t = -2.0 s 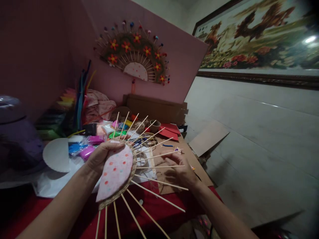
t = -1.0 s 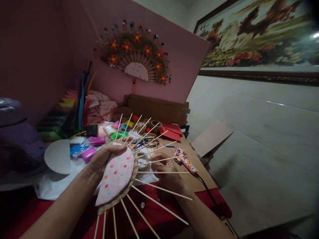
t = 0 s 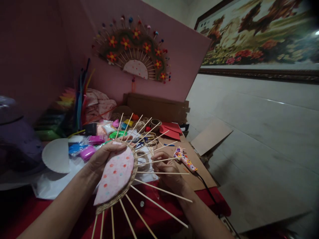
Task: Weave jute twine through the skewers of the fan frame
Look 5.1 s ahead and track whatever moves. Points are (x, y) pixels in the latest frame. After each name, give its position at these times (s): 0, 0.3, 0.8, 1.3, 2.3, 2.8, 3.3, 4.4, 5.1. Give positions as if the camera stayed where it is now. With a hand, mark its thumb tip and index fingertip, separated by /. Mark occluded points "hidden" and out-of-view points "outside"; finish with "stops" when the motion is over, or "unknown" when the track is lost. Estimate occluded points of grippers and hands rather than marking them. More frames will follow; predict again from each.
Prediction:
right hand: (154, 164)/(155, 160) (154, 164)/(155, 161) (156, 163)/(157, 161) (153, 164)/(155, 160) (156, 164)/(150, 151) (155, 168)/(150, 153) (155, 168)/(152, 156) (157, 164)/(154, 160) (157, 160)/(153, 159)

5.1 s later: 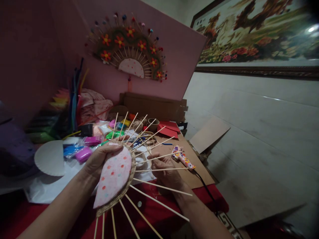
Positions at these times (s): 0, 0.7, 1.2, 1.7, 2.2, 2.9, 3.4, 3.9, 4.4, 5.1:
pink dotted fan frame with skewers: (121, 174) (118, 171) (119, 169) (119, 167) (122, 167) (122, 165) stops
floral hot glue gun: (182, 157) (182, 157) (182, 157) (182, 157) (182, 157) (182, 157) (182, 157) (182, 157) (180, 156) (192, 148)
jute twine: (150, 158) (162, 162) (164, 163) (156, 171) (155, 169) (151, 170) (156, 173) (153, 174) stops
left hand: (123, 150)/(127, 138) (120, 147)/(122, 140) (119, 148)/(121, 143) (116, 145)/(117, 140) (118, 146)/(119, 141) (117, 145)/(118, 135) (118, 144)/(118, 137) stops
right hand: (153, 160)/(150, 159) (182, 160)/(179, 157) (184, 162)/(182, 162) (160, 173)/(159, 175) (161, 161)/(155, 159) (155, 180)/(148, 177) (162, 167)/(156, 159) (149, 167)/(146, 163) (182, 158)/(177, 152) (187, 152)/(186, 152)

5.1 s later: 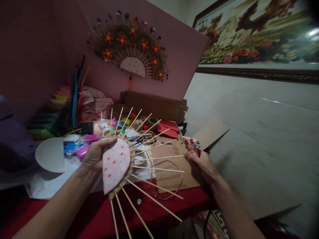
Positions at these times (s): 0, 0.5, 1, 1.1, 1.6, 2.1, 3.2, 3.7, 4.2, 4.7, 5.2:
floral hot glue gun: (191, 147) (205, 151) (173, 156) (174, 156) (170, 155) (169, 155) (168, 155) (170, 154) (177, 151) (180, 154) (182, 156)
right hand: (186, 151)/(185, 151) (198, 158)/(192, 159) (169, 166)/(172, 166) (169, 166)/(174, 168) (166, 163)/(173, 172) (166, 163)/(167, 161) (167, 164)/(165, 162) (169, 163)/(176, 174) (178, 159)/(177, 167) unknown

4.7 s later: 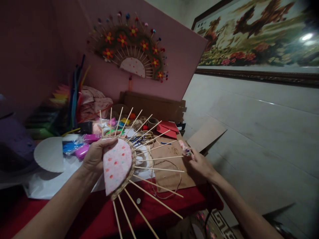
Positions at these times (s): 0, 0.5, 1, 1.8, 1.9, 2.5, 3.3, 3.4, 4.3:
pink dotted fan frame with skewers: (123, 164) (123, 164) (123, 164) (123, 165) (123, 165) (123, 165) (122, 164) (123, 164) (118, 159)
jute twine: (154, 171) (154, 171) (153, 163) (153, 163) (153, 163) (153, 163) (151, 161) (151, 161) (159, 162)
left hand: (117, 142)/(118, 134) (118, 142)/(118, 135) (117, 142)/(119, 134) (118, 143)/(119, 136) (118, 143)/(119, 137) (118, 142)/(119, 135) (117, 142)/(118, 133) (117, 141)/(118, 133) (111, 139)/(112, 132)

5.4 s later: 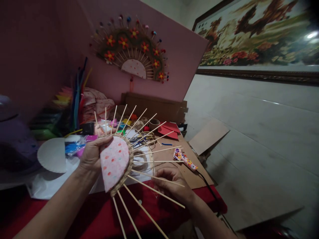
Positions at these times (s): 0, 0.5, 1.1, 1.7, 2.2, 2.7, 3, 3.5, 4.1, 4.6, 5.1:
pink dotted fan frame with skewers: (120, 160) (121, 160) (120, 158) (119, 154) (122, 149) (121, 145) (123, 146) (123, 146) (120, 142) stops
jute twine: (154, 173) (151, 172) (153, 167) (154, 164) (151, 155) (151, 152) (153, 153) (154, 155) (152, 156) (150, 157) (147, 157)
left hand: (114, 140)/(115, 133) (114, 140)/(114, 133) (113, 139)/(112, 131) (111, 138)/(108, 131) (109, 135)/(117, 135) (120, 141)/(122, 135) (124, 145)/(124, 137) (124, 146)/(123, 136) (123, 142)/(123, 133) (122, 141)/(121, 133) (121, 141)/(120, 132)
right hand: (155, 180)/(154, 179) (150, 183)/(148, 185) (158, 172)/(152, 168) (162, 149)/(151, 153) (151, 150)/(150, 152) (151, 151)/(151, 152) (150, 151)/(150, 152) (155, 149)/(154, 152) (152, 154)/(150, 151) (149, 156)/(146, 159) (155, 173)/(149, 167)

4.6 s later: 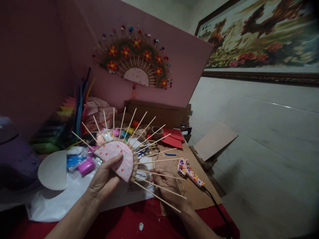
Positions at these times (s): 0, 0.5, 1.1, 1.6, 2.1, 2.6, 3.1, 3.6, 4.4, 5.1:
floral hot glue gun: (189, 172) (189, 172) (187, 172) (187, 170) (186, 168) (180, 165) (179, 165) (179, 165) (182, 164) (178, 164)
jute twine: (153, 173) (149, 174) (156, 178) (157, 180) (156, 177) stops
left hand: (123, 156)/(123, 145) (123, 156)/(122, 145) (122, 156)/(122, 145) (125, 158)/(124, 148) (128, 159)/(130, 151) stops
right hand: (152, 172)/(149, 175) (158, 193)/(152, 185) (192, 178)/(187, 164) unknown

